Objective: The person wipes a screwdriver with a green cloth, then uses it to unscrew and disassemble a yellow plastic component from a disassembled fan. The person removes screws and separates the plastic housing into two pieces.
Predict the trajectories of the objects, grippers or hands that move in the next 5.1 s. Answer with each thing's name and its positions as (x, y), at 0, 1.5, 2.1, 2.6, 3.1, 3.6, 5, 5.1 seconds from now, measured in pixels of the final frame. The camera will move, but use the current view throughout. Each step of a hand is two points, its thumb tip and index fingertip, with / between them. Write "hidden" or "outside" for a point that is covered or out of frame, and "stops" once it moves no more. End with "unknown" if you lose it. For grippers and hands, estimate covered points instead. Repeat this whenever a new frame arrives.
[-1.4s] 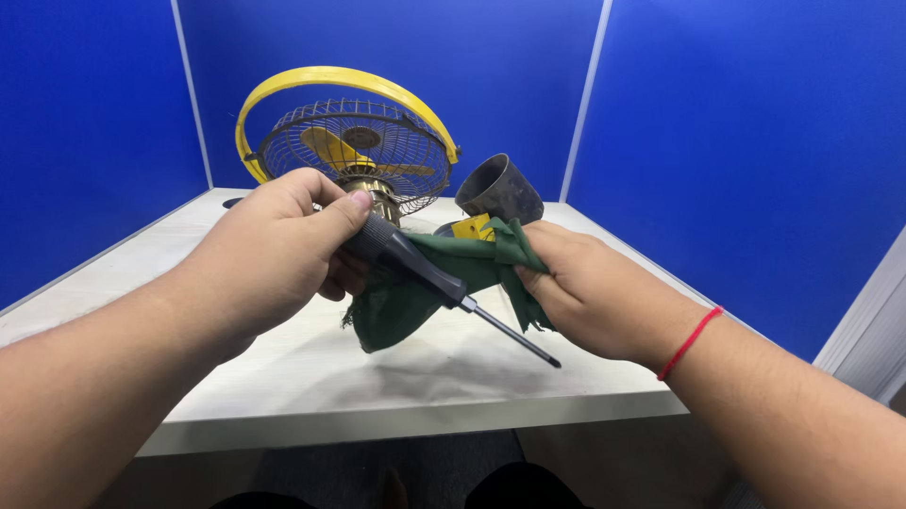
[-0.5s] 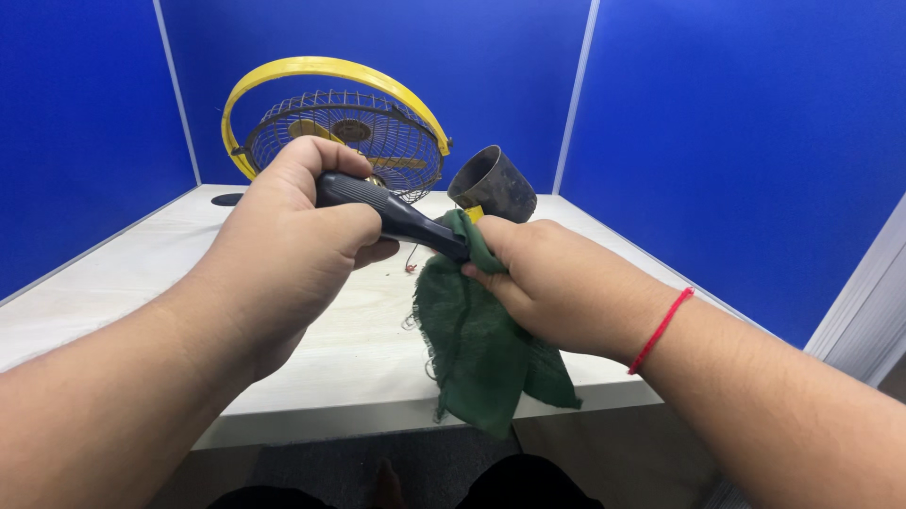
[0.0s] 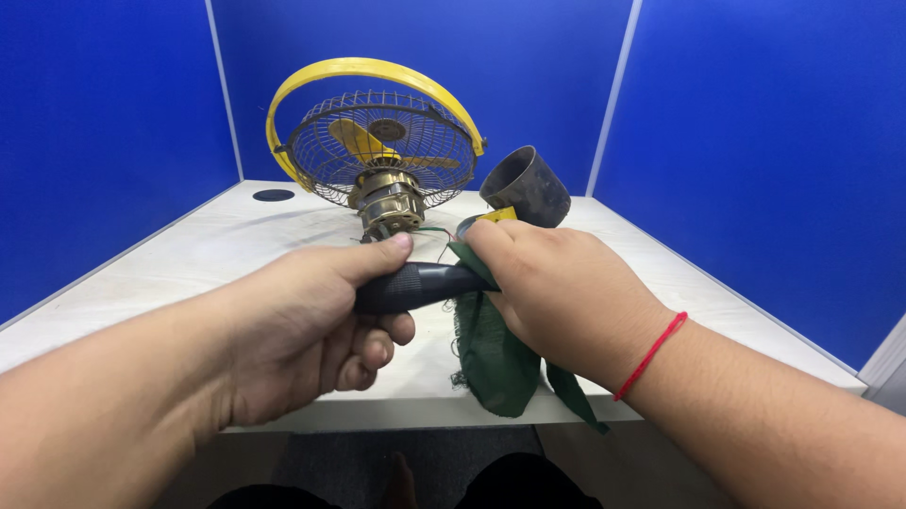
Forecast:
black-handled screwdriver: (453, 281) (524, 291) (440, 251) (370, 260) (348, 256) (389, 289) (493, 225) (495, 222)
green cloth: (501, 339) (572, 363) (620, 301) (706, 170) (609, 220) stops
yellow plastic housing with black knob: (498, 219) (498, 219) (498, 219) (498, 219) (498, 219) (498, 219) (498, 219) (482, 228)
left hand: (404, 237)/(411, 287) (501, 315)/(499, 219) (364, 227)/(370, 265) (283, 258)/(332, 278) (269, 259)/(307, 288) (352, 303)/(363, 313) (306, 263)/(312, 267) (307, 263)/(313, 269)
right hand: (492, 286)/(486, 259) (531, 310)/(538, 290) (594, 243)/(622, 234) (714, 159)/(730, 131) (616, 194)/(630, 166) (410, 348)/(360, 258) (491, 241)/(488, 203) (491, 240)/(494, 208)

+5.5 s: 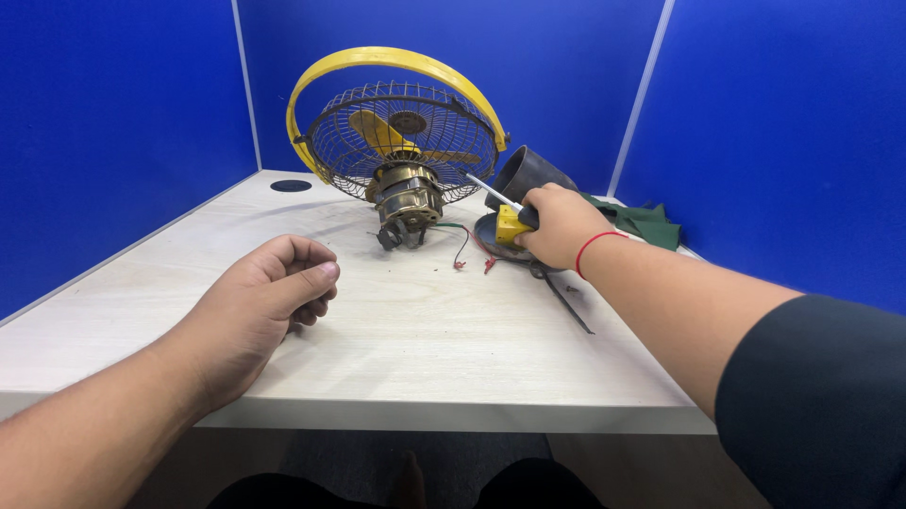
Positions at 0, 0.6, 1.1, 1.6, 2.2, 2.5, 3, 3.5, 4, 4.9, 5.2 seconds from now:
black-handled screwdriver: (528, 215) (557, 232) (525, 278) (519, 288) (553, 267) (500, 289) (476, 304) (476, 291) (485, 288) (490, 276) (488, 287)
yellow plastic housing with black knob: (512, 226) (498, 240) (472, 275) (429, 275) (355, 259) (354, 250) (358, 255) (353, 245) (353, 243) (354, 244) (354, 253)
dark gray cup-shaped motor cover: (535, 180) (539, 202) stops
left hand: (335, 265)/(341, 269) (416, 295)/(389, 251) (453, 303)/(432, 260) (412, 280)/(413, 243) (344, 231)/(361, 241) (343, 221)/(347, 221) (373, 254)/(341, 218) (376, 249)/(340, 212) (377, 256)/(334, 218) (376, 258)/(336, 234) (371, 279)/(325, 235)
right hand: (518, 242)/(527, 210) (504, 241)/(504, 248) (480, 275)/(474, 287) (486, 293)/(485, 285) (559, 277)/(537, 266) (532, 320)/(505, 283) (514, 338)/(489, 305) (538, 286)/(519, 307) (520, 315)/(528, 276) (532, 289)/(534, 270) (534, 309)/(533, 276)

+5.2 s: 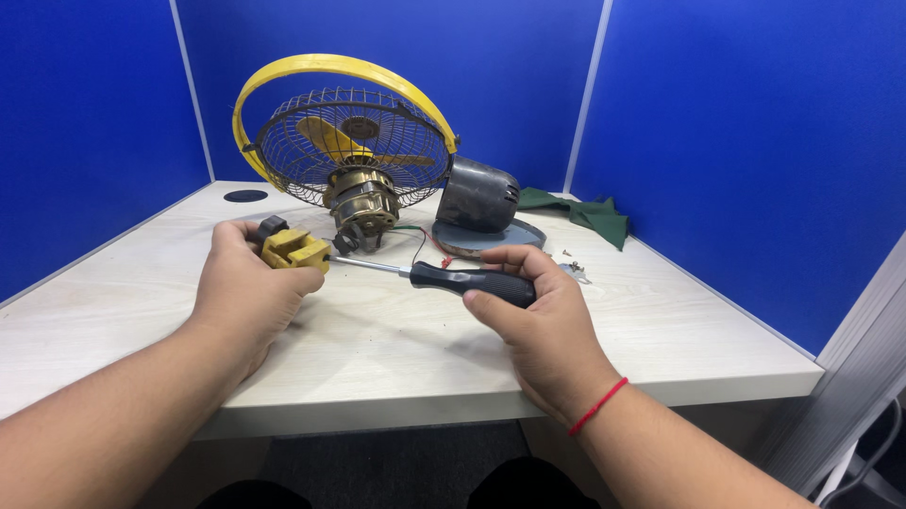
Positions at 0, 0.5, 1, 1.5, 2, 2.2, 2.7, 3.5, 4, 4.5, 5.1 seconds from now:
black-handled screwdriver: (432, 277) (415, 276) (422, 267) (419, 254) (424, 251) (424, 253) (415, 262) (405, 256) (405, 257) (411, 261) (415, 258)
yellow plastic housing with black knob: (294, 250) (285, 252) (290, 252) (290, 249) (293, 251) (296, 252) (285, 246) (280, 245) (285, 250) (285, 251) (270, 228)
left hand: (318, 276)/(270, 235) (320, 256)/(268, 224) (323, 260)/(274, 230) (318, 264)/(265, 224) (318, 270)/(269, 225) (319, 274)/(274, 227) (313, 265)/(269, 218) (306, 260)/(256, 218) (279, 237)/(260, 215) (286, 241)/(264, 211) (295, 243)/(239, 199)
right hand: (475, 296)/(474, 265) (446, 312)/(449, 278) (480, 262)/(476, 262) (494, 232)/(472, 250) (487, 252)/(482, 237) (513, 225)/(484, 239) (478, 246)/(467, 249) (472, 241)/(461, 256) (484, 238)/(462, 247) (459, 293)/(469, 237) (455, 298)/(457, 257)

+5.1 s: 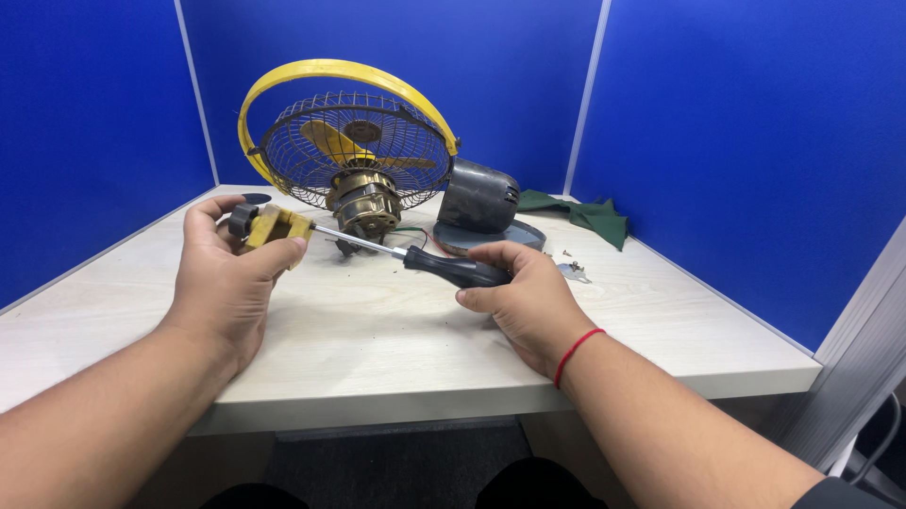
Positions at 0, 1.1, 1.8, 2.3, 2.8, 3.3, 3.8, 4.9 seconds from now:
black-handled screwdriver: (416, 259) (445, 258) (453, 269) (441, 252) (401, 244) (408, 242) (402, 249) (394, 261)
yellow plastic housing with black knob: (273, 229) (322, 213) (351, 235) (279, 163) (253, 223) (260, 244) (258, 247) (262, 251)
left hand: (298, 244)/(243, 201) (356, 254)/(282, 158) (386, 271)/(330, 148) (318, 220)/(212, 80) (260, 220)/(213, 186) (271, 241)/(238, 213) (290, 253)/(247, 221) (258, 235)/(247, 225)
right hand: (456, 297)/(458, 257) (457, 300)/(466, 265) (460, 303)/(437, 277) (437, 306)/(444, 283) (473, 287)/(471, 243) (469, 261)/(471, 243) (466, 262)/(466, 246) (470, 251)/(447, 266)

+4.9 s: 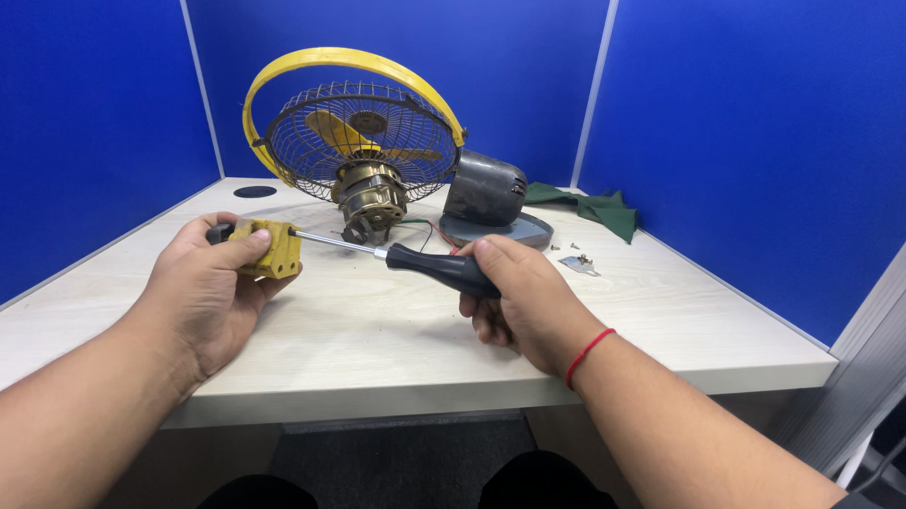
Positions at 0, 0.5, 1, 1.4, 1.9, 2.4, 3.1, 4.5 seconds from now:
black-handled screwdriver: (399, 257) (409, 261) (421, 254) (419, 251) (416, 255) (417, 246) (415, 249) (433, 254)
yellow plastic housing with black knob: (265, 247) (273, 252) (277, 252) (276, 250) (276, 250) (277, 249) (277, 247) (288, 255)
left hand: (261, 230)/(250, 220) (274, 236)/(260, 221) (279, 239)/(264, 220) (279, 236)/(263, 220) (278, 235)/(265, 221) (279, 233)/(265, 220) (276, 231)/(263, 221) (296, 254)/(275, 226)
right hand: (477, 247)/(454, 262) (486, 253)/(470, 251) (489, 240)/(477, 248) (482, 261)/(485, 235) (476, 282)/(483, 233) (494, 233)/(476, 252) (500, 234)/(475, 243) (497, 275)/(499, 230)

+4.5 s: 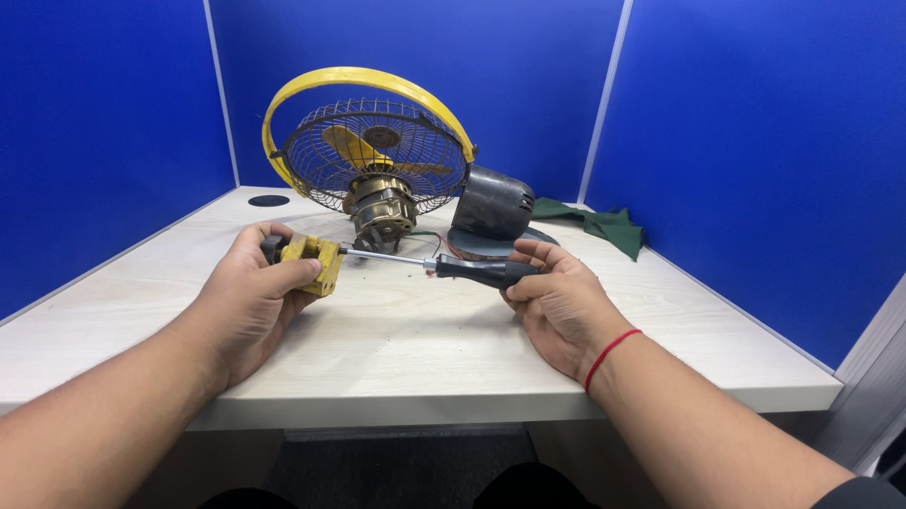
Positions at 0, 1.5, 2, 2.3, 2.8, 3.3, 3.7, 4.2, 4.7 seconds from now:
right hand: (508, 288)/(511, 244) (502, 275)/(514, 243) (510, 263)/(507, 245) (531, 241)/(508, 250) (506, 269)/(512, 243) (522, 247)/(504, 258) (531, 238)/(505, 248) (538, 242)/(507, 258) (509, 277)/(508, 242)

